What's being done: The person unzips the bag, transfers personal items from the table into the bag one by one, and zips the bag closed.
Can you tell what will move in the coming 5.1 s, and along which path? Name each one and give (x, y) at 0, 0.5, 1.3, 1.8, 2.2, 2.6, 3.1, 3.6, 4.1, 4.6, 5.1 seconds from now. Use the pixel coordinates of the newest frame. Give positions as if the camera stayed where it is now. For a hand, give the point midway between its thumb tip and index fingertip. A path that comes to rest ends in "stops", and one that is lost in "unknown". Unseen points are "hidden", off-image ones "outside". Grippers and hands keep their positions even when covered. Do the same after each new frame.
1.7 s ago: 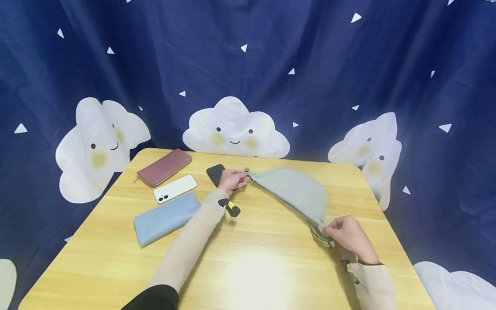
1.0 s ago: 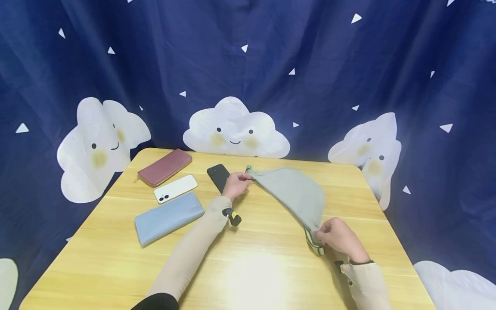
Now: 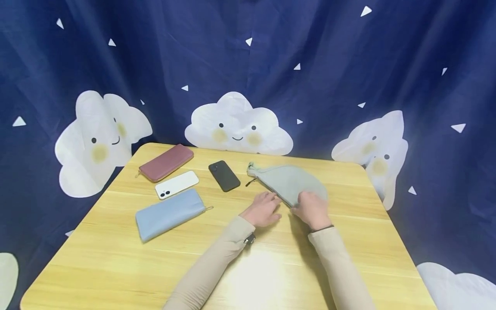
left hand: (280, 209) (283, 215) (293, 223) (297, 225) (296, 226) (292, 220) (252, 177) (187, 142) (148, 147) (140, 161) (141, 169)
right hand: (296, 210) (300, 208) (303, 203) (304, 199) (302, 200) stops

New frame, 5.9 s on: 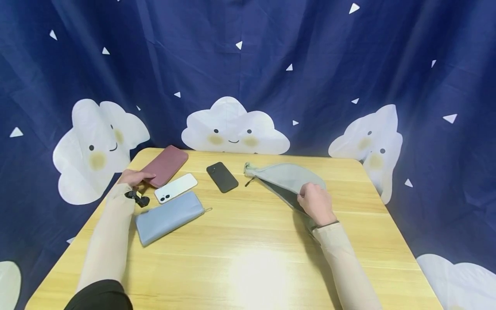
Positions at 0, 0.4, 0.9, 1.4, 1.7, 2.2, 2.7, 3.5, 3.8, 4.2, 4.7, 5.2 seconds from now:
maroon wallet: (164, 166) (163, 166) (162, 166) (163, 166) (164, 164) (175, 163) (185, 166) (206, 175) (214, 180) (224, 186) (237, 195) (250, 202)
left hand: (146, 178) (147, 174) (145, 172) (144, 171) (144, 171) (154, 170) (163, 173) (184, 183) (192, 187) (202, 193) (216, 201) (231, 204)

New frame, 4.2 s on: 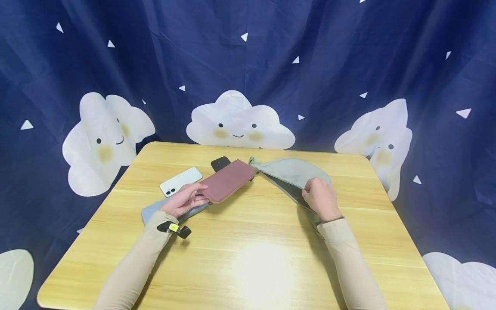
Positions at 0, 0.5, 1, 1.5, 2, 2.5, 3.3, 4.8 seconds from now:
maroon wallet: (228, 181) (242, 190) (254, 197) (261, 195) (267, 192) (270, 191) (277, 185) (285, 189)
left hand: (206, 187) (220, 196) (235, 199) (240, 197) (248, 195) (250, 194) (265, 193) (282, 200)

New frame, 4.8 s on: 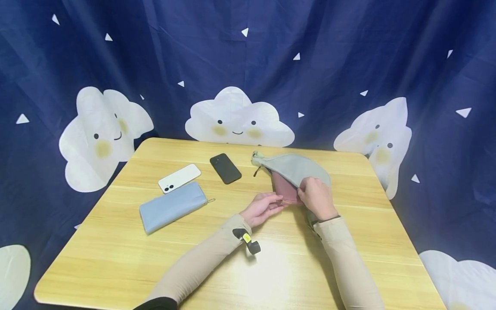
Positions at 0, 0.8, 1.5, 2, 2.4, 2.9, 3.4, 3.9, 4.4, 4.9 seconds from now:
left hand: (281, 198) (282, 199) (282, 195) (283, 192) (285, 191) (289, 188) (287, 189) (284, 191) (267, 193) (227, 188)

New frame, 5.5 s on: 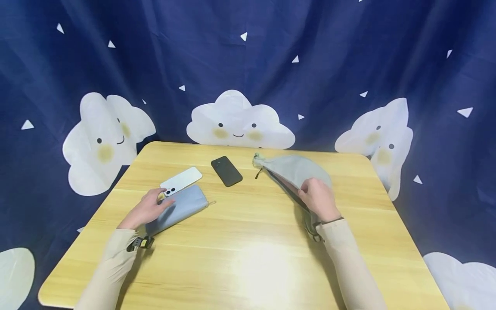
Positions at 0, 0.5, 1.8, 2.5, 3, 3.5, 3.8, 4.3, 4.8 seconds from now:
light blue wallet: (177, 208) (176, 208) (170, 215) (179, 213) (190, 209) (198, 205) (201, 204) (209, 202) (217, 197)
left hand: (168, 195) (157, 208) (152, 218) (158, 216) (168, 213) (177, 211) (180, 210) (187, 209) (196, 206)

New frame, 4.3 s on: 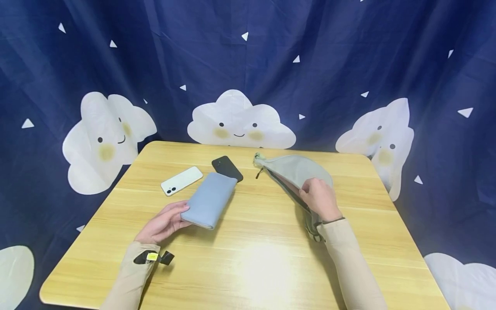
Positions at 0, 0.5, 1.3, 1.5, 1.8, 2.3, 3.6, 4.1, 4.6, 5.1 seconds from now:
light blue wallet: (209, 201) (217, 196) (234, 192) (238, 192) (244, 192) (254, 193) (270, 187) (275, 186) (282, 187) (283, 185)
left hand: (187, 208) (197, 205) (215, 201) (220, 201) (225, 199) (236, 201) (256, 196) (264, 196) (273, 198) (276, 196)

